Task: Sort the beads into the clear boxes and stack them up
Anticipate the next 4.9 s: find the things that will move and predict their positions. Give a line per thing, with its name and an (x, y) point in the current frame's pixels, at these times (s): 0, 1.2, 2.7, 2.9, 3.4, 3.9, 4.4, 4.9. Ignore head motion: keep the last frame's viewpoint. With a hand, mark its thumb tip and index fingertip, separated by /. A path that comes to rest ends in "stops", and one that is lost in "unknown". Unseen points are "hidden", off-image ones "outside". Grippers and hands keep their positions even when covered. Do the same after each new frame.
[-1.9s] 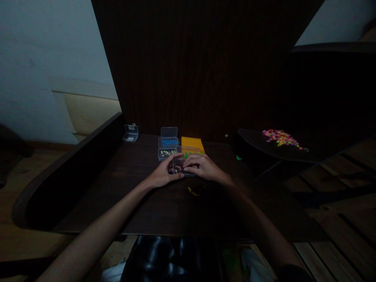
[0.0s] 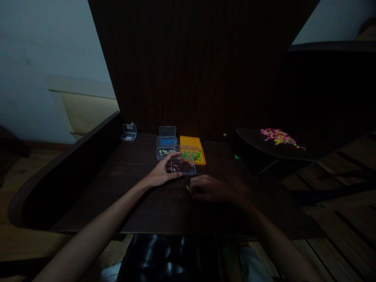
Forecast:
right hand: (193, 197)/(194, 197) (185, 169)/(182, 169) (181, 196)/(180, 196) (183, 197)/(179, 195) (184, 194)/(182, 194) (185, 196)/(181, 193) (183, 199)/(181, 195) (182, 198)/(181, 196)

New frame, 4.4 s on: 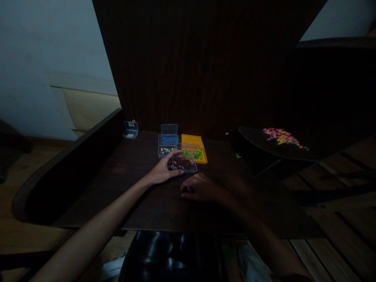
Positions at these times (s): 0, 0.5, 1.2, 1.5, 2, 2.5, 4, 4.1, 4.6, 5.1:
right hand: (184, 197)/(182, 193) (183, 196)/(182, 194) (191, 176)/(190, 174) (185, 173)/(184, 171) (185, 174)/(183, 172) (187, 174)/(184, 173) (184, 166)/(181, 167) (184, 166)/(181, 168) (186, 164)/(180, 164) (186, 167)/(180, 168)

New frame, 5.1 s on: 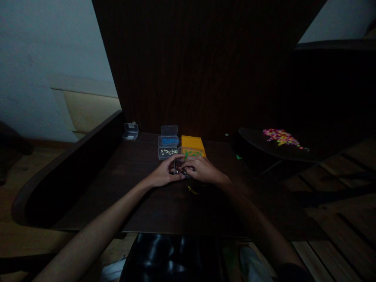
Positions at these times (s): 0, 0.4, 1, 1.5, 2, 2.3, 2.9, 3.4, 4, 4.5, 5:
right hand: (186, 169)/(180, 169) (183, 168)/(181, 170) (184, 169)/(182, 171) (188, 170)/(182, 170) (187, 169)/(178, 168) (186, 171)/(178, 169) (176, 198)/(173, 196) (176, 196)/(175, 197) (183, 197)/(180, 199) (183, 200)/(181, 198) (186, 204)/(183, 203)

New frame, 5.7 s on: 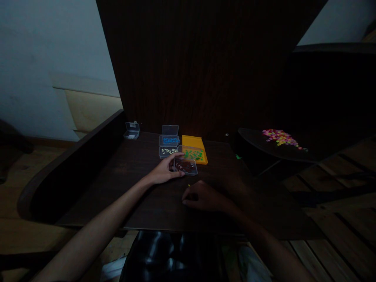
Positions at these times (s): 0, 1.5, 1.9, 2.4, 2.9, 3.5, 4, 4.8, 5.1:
right hand: (185, 204)/(183, 203) (177, 195)/(174, 193) (176, 196)/(175, 193) (179, 195)/(177, 191) (179, 194)/(177, 193) (179, 195)/(179, 190) (191, 177)/(189, 175) (188, 169)/(188, 167) (191, 168)/(187, 166)

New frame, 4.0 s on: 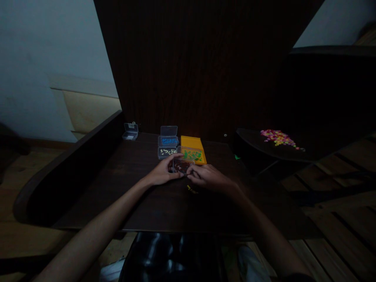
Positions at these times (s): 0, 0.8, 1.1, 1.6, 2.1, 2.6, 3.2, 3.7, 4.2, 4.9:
clear box of brown beads: (184, 165) (184, 166) (184, 166) (185, 165) (181, 160) (181, 162) (183, 164) (185, 167) (186, 169) (158, 142)
left hand: (184, 175)/(184, 157) (185, 178)/(186, 158) (185, 178)/(186, 158) (183, 176)/(184, 155) (180, 171)/(179, 153) (180, 173)/(179, 155) (181, 175)/(181, 155) (184, 178)/(184, 158) (185, 180)/(185, 159) (162, 152)/(155, 137)
right hand: (190, 178)/(188, 176) (187, 170)/(187, 168) (190, 169)/(186, 167) (207, 159)/(204, 161) (204, 169)/(201, 170) (192, 195)/(188, 191) (190, 197)/(187, 195) (196, 176)/(195, 175) (195, 175)/(193, 174) (200, 169)/(199, 171)

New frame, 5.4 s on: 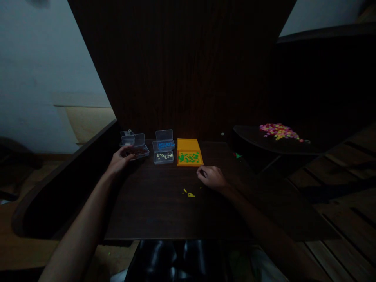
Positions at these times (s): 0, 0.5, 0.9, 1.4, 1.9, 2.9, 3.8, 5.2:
clear box of brown beads: (136, 147) (137, 149) (138, 148) (142, 145) stops
small clear box with white label: (127, 139) (127, 139) (127, 139) (127, 139) (128, 140) (123, 150) (167, 153) (189, 162)
left hand: (136, 154)/(133, 148) (142, 157)/(135, 148) (143, 156)/(137, 149) (143, 153)/(138, 144) (130, 149)/(127, 143) (125, 159)/(126, 157) (159, 165)/(168, 164) (187, 176)/(180, 150)
right hand: (199, 174)/(198, 174) (198, 174)/(197, 174) (198, 175)/(197, 176) (197, 175)/(196, 176) (197, 176)/(196, 177) (197, 176)/(196, 177) (195, 167)/(195, 166) (198, 171)/(199, 176)

